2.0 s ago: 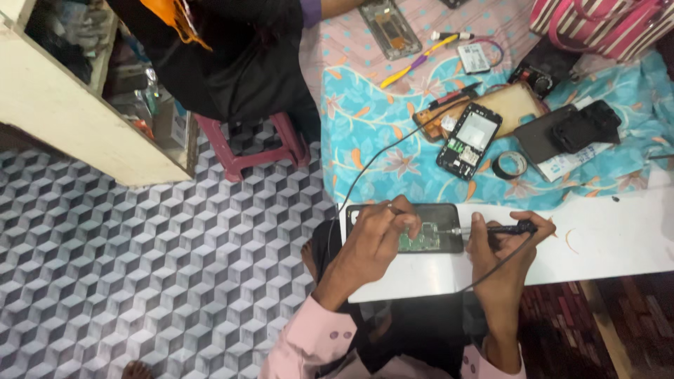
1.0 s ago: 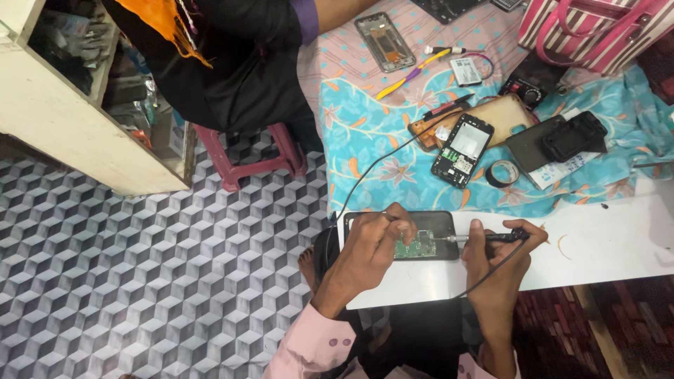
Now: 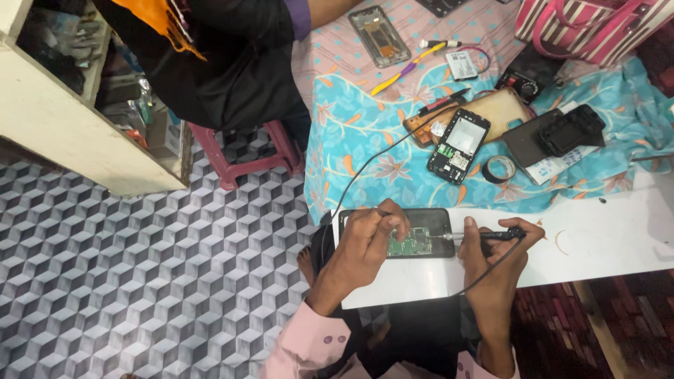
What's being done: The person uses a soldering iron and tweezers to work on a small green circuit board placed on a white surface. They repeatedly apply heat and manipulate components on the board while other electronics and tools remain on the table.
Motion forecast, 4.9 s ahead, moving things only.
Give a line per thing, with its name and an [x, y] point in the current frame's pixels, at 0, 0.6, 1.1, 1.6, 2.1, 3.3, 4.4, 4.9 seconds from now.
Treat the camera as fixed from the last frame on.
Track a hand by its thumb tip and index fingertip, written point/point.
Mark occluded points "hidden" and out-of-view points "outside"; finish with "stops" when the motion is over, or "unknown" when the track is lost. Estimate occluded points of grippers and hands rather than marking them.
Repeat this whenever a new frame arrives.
left hand: [396, 214]/[395, 230] [397, 212]/[402, 221] [395, 215]/[382, 187] [390, 219]/[393, 188] [394, 210]/[386, 201] [389, 216]/[383, 206] stops
right hand: [467, 222]/[502, 220] [468, 222]/[505, 222] [467, 222]/[501, 220] [467, 221]/[501, 219] [468, 224]/[500, 223] [464, 215]/[497, 206] [466, 216]/[498, 212] [464, 217]/[499, 215]

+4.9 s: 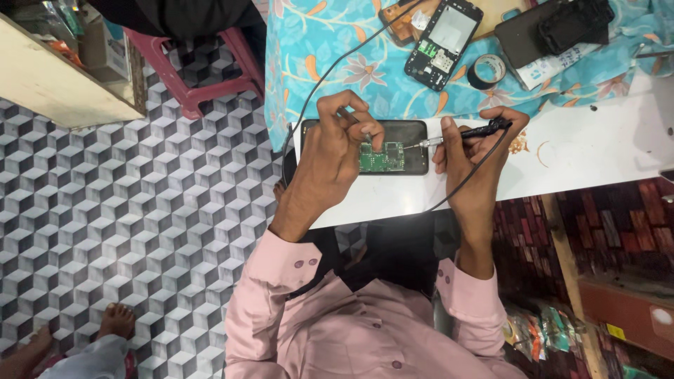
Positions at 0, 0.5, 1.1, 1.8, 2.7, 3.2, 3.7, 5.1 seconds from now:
black corded soldering iron: [464, 134] [465, 134] [463, 135] [452, 144] [469, 142] [471, 137] [466, 137] [461, 133]
right hand: [445, 120]/[483, 114] [447, 120]/[482, 115] [449, 123]/[483, 113] [440, 129]/[474, 123] [459, 121]/[492, 124] [458, 119]/[491, 119] [454, 121]/[484, 118] [447, 120]/[479, 111]

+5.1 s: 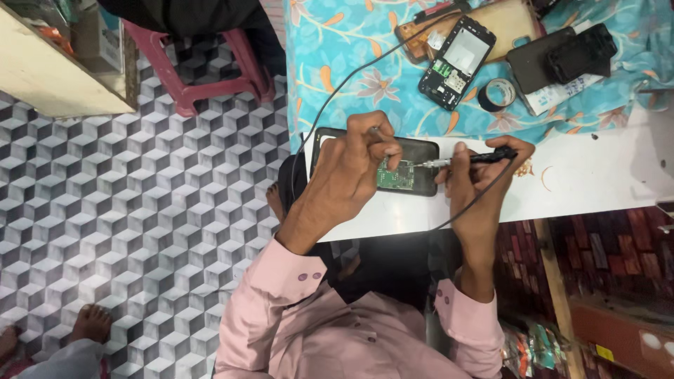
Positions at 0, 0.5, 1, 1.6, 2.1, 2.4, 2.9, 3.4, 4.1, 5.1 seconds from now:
black corded soldering iron: [471, 159] [469, 165] [459, 164] [453, 165] [457, 170] [458, 171] [462, 176] [469, 168] stops
metal tweezers: [377, 136] [380, 133] [382, 130] [380, 131] [375, 133] [375, 132] [372, 134] [367, 139] stops
left hand: [382, 145]/[382, 123] [383, 142]/[384, 119] [392, 138]/[385, 118] [391, 141]/[386, 119] [379, 141]/[379, 121] [382, 140]/[378, 120] [383, 139]/[374, 123] [380, 139]/[370, 127] [373, 134]/[364, 123] [379, 135]/[367, 122]
right hand: [458, 145]/[490, 140] [452, 154]/[494, 150] [452, 148]/[471, 150] [440, 148]/[472, 146] [438, 154]/[474, 137] [441, 158]/[472, 152] [451, 158]/[479, 160] [460, 156]/[488, 153] [462, 154]/[491, 152] [464, 151]/[491, 145]

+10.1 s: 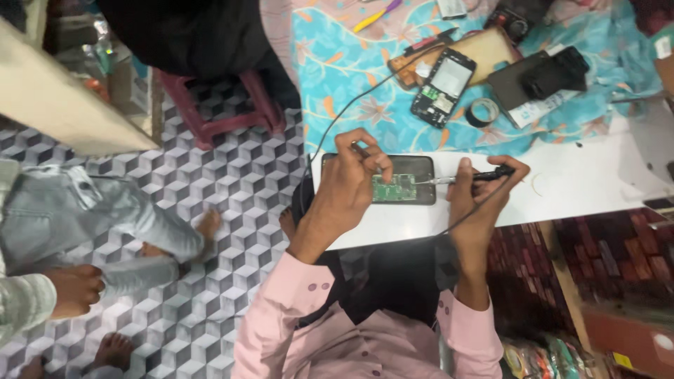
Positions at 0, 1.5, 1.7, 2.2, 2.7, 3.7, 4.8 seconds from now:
right hand: [463, 162]/[490, 159] [464, 161]/[493, 157] [452, 161]/[484, 157] [448, 165]/[484, 159] [458, 167]/[490, 165] [447, 166]/[481, 167] [454, 162]/[490, 152]

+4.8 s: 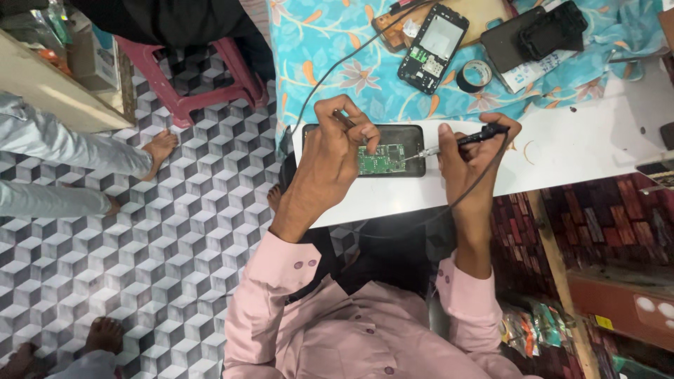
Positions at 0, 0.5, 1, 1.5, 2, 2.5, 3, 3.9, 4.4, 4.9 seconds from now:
black corded soldering iron: [463, 141] [468, 133] [469, 137] [461, 136] [455, 137] [459, 139] [458, 139] [454, 138] stops
left hand: [360, 126]/[348, 113] [358, 127]/[349, 113] [361, 125]/[349, 115] [361, 123]/[352, 114] [360, 127]/[356, 112] [363, 128]/[353, 117] [366, 130]/[355, 119] [362, 129]/[357, 103] [363, 132]/[353, 105] [373, 130]/[351, 110]
right hand: [443, 129]/[480, 117] [446, 125]/[487, 114] [451, 129]/[489, 118] [441, 127]/[479, 119] [435, 130]/[470, 118] [440, 133]/[477, 120] [438, 134]/[476, 122] [430, 135]/[446, 135] [435, 135]/[470, 123] [429, 134]/[445, 137]

